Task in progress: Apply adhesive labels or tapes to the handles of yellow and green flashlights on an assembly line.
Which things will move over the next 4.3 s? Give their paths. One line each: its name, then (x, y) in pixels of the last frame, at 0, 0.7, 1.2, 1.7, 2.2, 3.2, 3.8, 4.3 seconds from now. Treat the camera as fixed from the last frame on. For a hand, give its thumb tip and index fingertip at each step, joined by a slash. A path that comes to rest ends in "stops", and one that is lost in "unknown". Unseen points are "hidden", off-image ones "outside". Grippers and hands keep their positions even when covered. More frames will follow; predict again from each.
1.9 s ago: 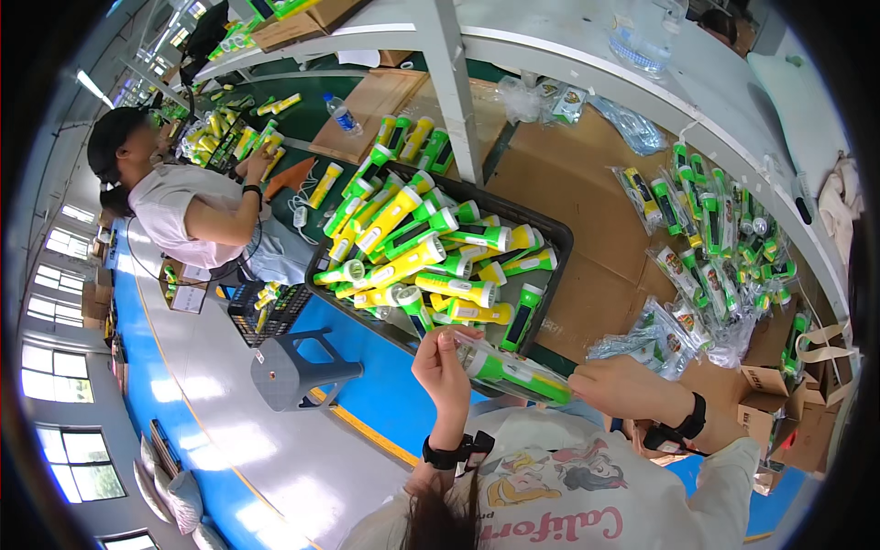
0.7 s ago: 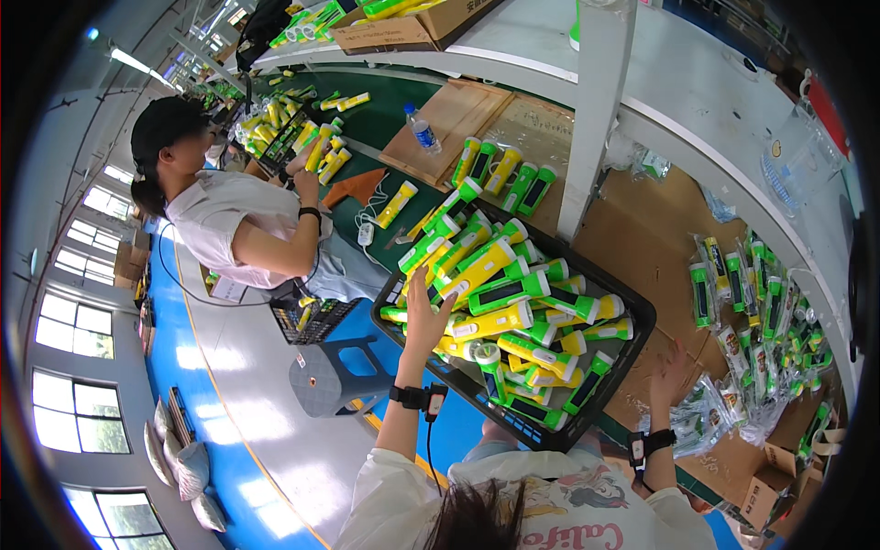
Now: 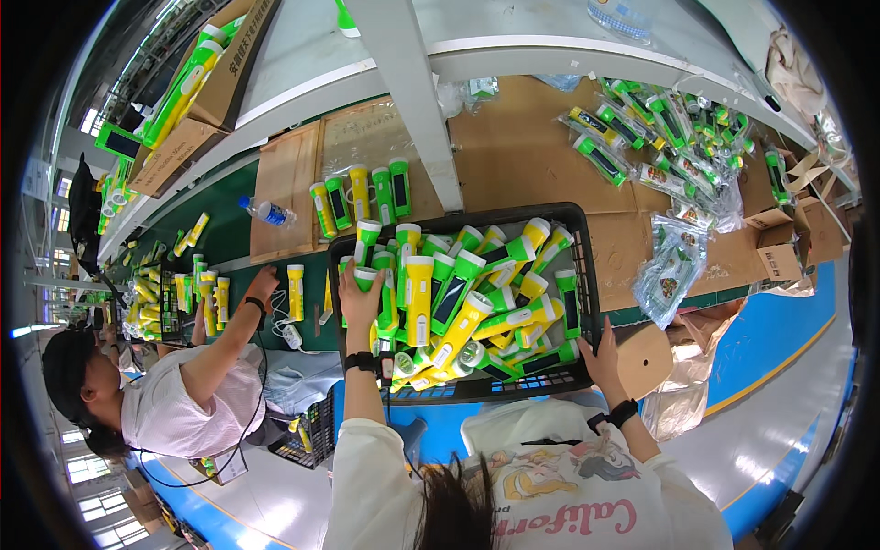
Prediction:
long white adhesive tape strip: hidden hidden hidden hidden hidden (786, 182) (776, 147) (760, 233)
green and yellow flashlight: hidden hidden hidden hidden (455, 327) (659, 362) (662, 376) (650, 361)
yellow and green flashlight: hidden hidden (516, 261) (548, 274) stops
left hand: (382, 275)/(350, 259) (397, 292)/(364, 277) (462, 306)/(416, 270) (490, 319)/(458, 276) (448, 336)/(432, 316) (573, 335)/(585, 324) (575, 341)/(597, 316) (584, 323)/(596, 310)
right hand: (584, 343)/(607, 318) (453, 338)/(449, 304) (518, 307)/(516, 288) (554, 313)/(548, 295) unknown

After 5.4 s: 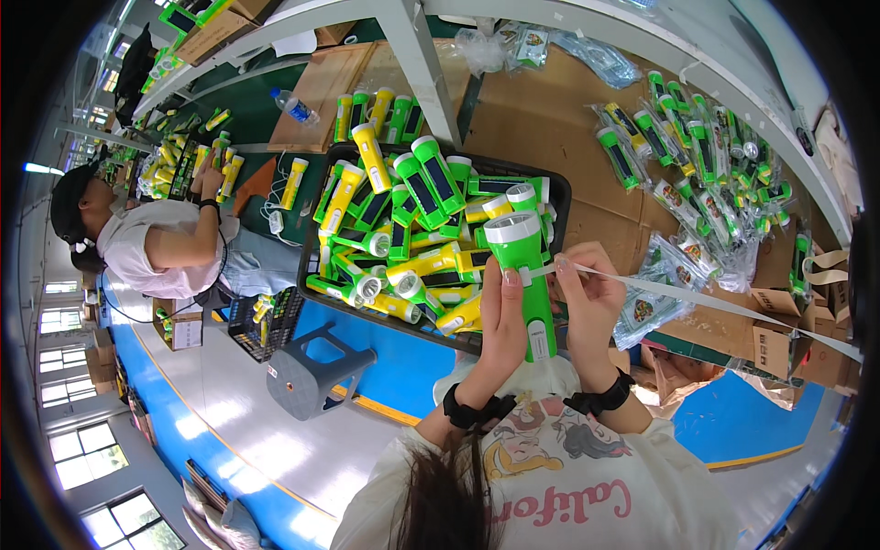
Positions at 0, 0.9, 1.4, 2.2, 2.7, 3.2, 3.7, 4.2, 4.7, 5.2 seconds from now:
long white adhesive tape strip: (681, 294) (780, 337) (748, 359) (742, 335) (738, 335) (693, 307) (696, 316) (723, 342) (729, 376) (755, 357)
green and yellow flashlight: (525, 286) (645, 305) (601, 270) (612, 176) stops
yellow and green flashlight: (511, 232) (511, 232) (511, 232) (510, 226) (548, 239) (565, 282) (568, 280) (584, 286) (618, 279) (597, 199)
left hand: (511, 270)/(516, 246) (662, 294)/(655, 261) (616, 254)/(604, 259) (551, 218)/(515, 200) (530, 220)/(550, 219) (541, 257)/(569, 255) (560, 257)/(571, 257) (591, 263)/(586, 245) (628, 262)/(615, 249) (600, 213)/(592, 208)
right hand: (560, 262)/(566, 267) (690, 301)/(691, 303) (650, 318)/(654, 321) (638, 300)/(638, 306) (637, 281)/(637, 279) (590, 268)/(590, 265) (594, 263)/(593, 266) (640, 261)/(640, 266) (632, 330)/(636, 327) (643, 334)/(647, 338)

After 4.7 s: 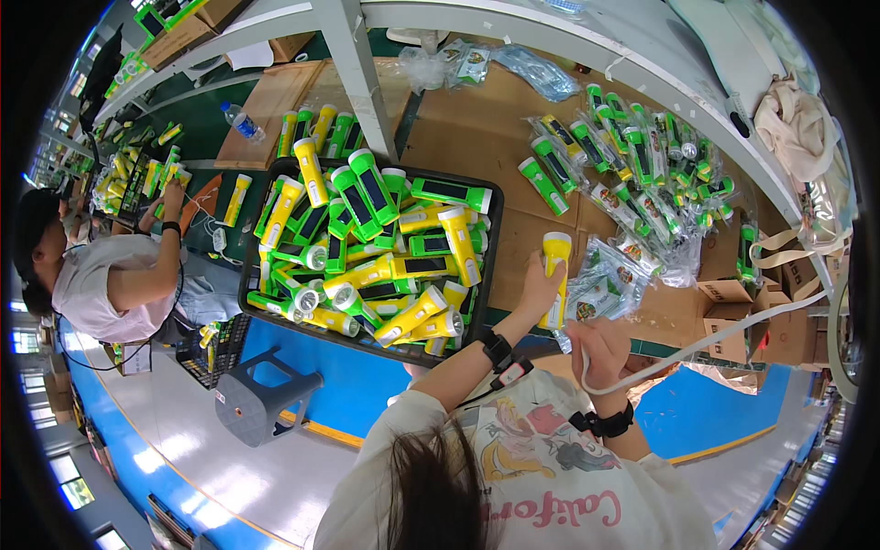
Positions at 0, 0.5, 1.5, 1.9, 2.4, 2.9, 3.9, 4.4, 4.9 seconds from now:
long white adhesive tape strip: (681, 355) (707, 337) (664, 337) (656, 338) (655, 334) (661, 360) (670, 325) (680, 306) (649, 312)
yellow and green flashlight: (554, 280) (528, 206) (537, 194) stops
yellow and green flashlight: (461, 246) (461, 246) (471, 259) (506, 299) (519, 299) (529, 300) (530, 301) (530, 273) (513, 189)
left hand: (562, 263)/(549, 252) (532, 219)/(524, 215) (480, 241)/(466, 238) (500, 274)/(513, 271) (505, 275)/(523, 271) (508, 275)/(526, 275) (532, 274)/(535, 275) (535, 259)/(526, 257) (512, 235)/(498, 215)
right hand: (570, 323)/(573, 319) (585, 331)/(590, 334) (551, 287)/(553, 288) (549, 288)/(553, 287) (551, 288)/(552, 289) (555, 297)/(558, 297) (566, 275)/(564, 285) (554, 307)/(559, 302) (571, 315)/(574, 318)

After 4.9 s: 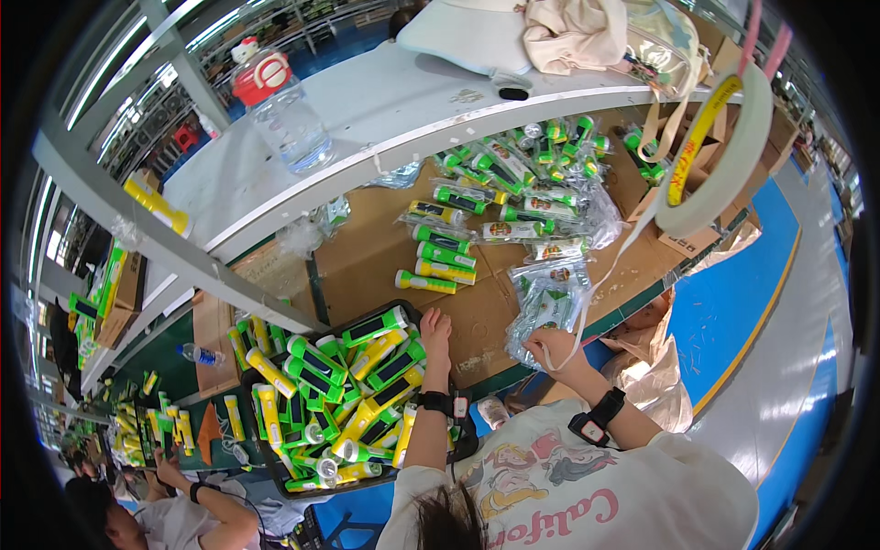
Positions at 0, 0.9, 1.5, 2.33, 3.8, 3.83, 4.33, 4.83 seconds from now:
long white adhesive tape strip: (588, 296) (628, 301) (553, 344) (500, 398) (543, 394) (554, 395) (570, 329) (600, 298)
yellow and green flashlight: (312, 381) (321, 375) (322, 398) (374, 420) (440, 347) (439, 337) (459, 321) (459, 321)
left hand: (447, 319)/(429, 310) (322, 366)/(306, 377) (307, 392)/(318, 377) (368, 401)/(382, 392) (443, 334)/(428, 326) (441, 324)/(428, 318) (384, 309)/(363, 300) (314, 362)/(306, 365)
right hand: (524, 351)/(530, 350) (518, 371)/(526, 379) (445, 369)/(443, 369) (394, 400)/(395, 400) (435, 437)/(440, 438) (437, 431)/(442, 431) (490, 381)/(498, 385) (513, 331)/(515, 340)

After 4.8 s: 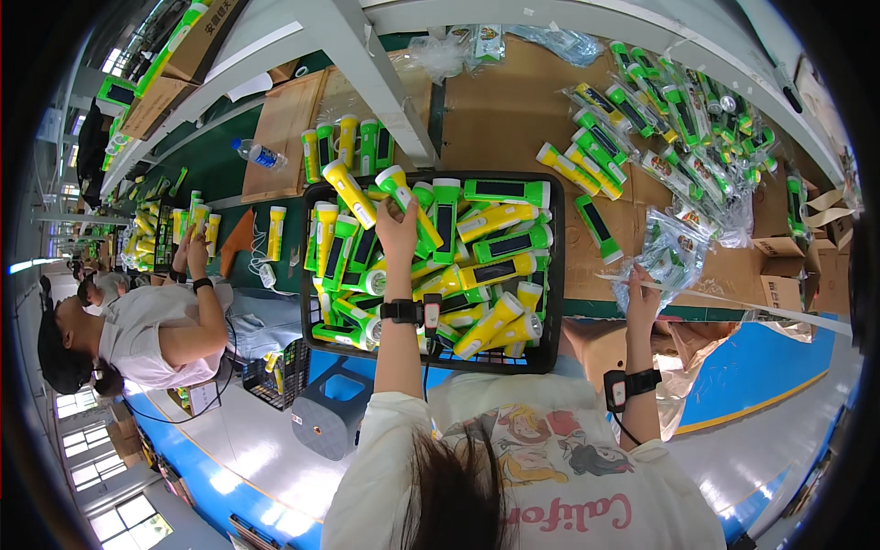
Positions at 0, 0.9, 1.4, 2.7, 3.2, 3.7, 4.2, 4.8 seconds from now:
long white adhesive tape strip: (722, 300) (684, 332) (673, 338) (708, 318) (694, 316) (674, 339) (664, 346) (689, 319)
yellow and green flashlight: (408, 206) (519, 301) (514, 317) (564, 164) (552, 128) stops
yellow and green flashlight: (444, 220) (444, 220) (444, 220) (444, 220) (442, 212) (489, 291) (507, 335) (542, 324)
left hand: (414, 200)/(399, 200) (495, 271)/(529, 275) (500, 297)/(517, 271) (581, 186)/(551, 163) (455, 213)/(431, 199) (488, 255)/(508, 248) (492, 292)/(528, 295) (552, 299)/(537, 264)
right hand: (634, 272)/(630, 281) (573, 289)/(593, 283) (557, 299)/(577, 298) (598, 320)/(604, 325) (584, 311)/(590, 315) (563, 303)/(564, 305) (547, 312)/(545, 315) (583, 298)/(585, 309)

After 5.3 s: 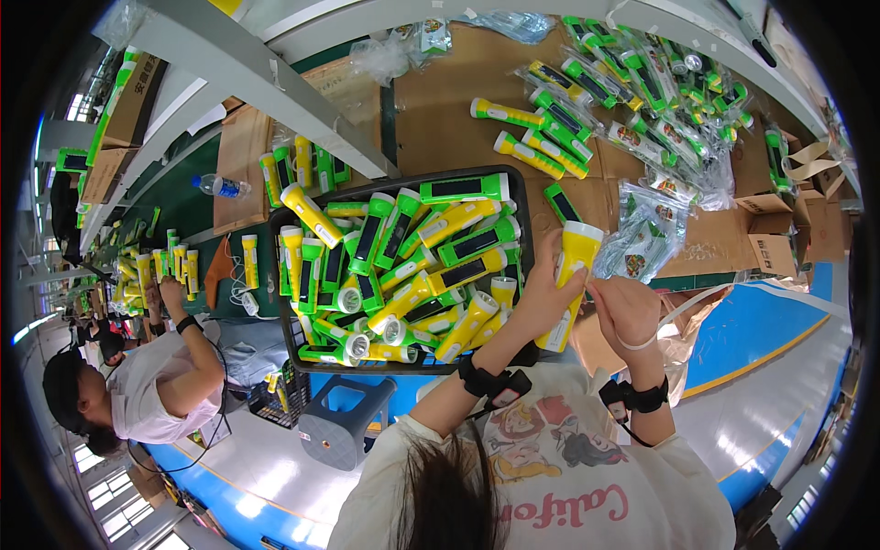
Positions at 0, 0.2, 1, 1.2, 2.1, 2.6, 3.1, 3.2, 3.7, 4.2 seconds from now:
long white adhesive tape strip: (694, 298) (722, 301) (710, 336) (710, 327) (697, 177) (641, 259) (587, 318) (588, 326) (606, 353) (596, 248)
yellow and green flashlight: (568, 286) (604, 276) (548, 232) (545, 222) (543, 201) stops
yellow and green flashlight: (311, 216) (311, 216) (311, 216) (311, 216) (309, 210) (361, 274) (393, 343) (390, 355) (411, 353) (372, 364)
left hand: (582, 273)/(564, 234) (621, 259)/(602, 224) (530, 195)/(541, 194) (510, 198)/(524, 190) (329, 212)/(312, 217) (346, 257)/(382, 244) (376, 325)/(409, 295) (377, 342)/(418, 306) (421, 341)/(418, 312) (358, 333)/(384, 309)
right hand: (594, 291)/(598, 292) (632, 275)/(633, 276) (565, 271)/(589, 250) (557, 258)/(579, 240) (551, 168)/(552, 170) (511, 248)/(508, 254) (438, 335)/(437, 335) (439, 336)/(437, 337) (449, 335)/(460, 338) (517, 300)/(517, 288)

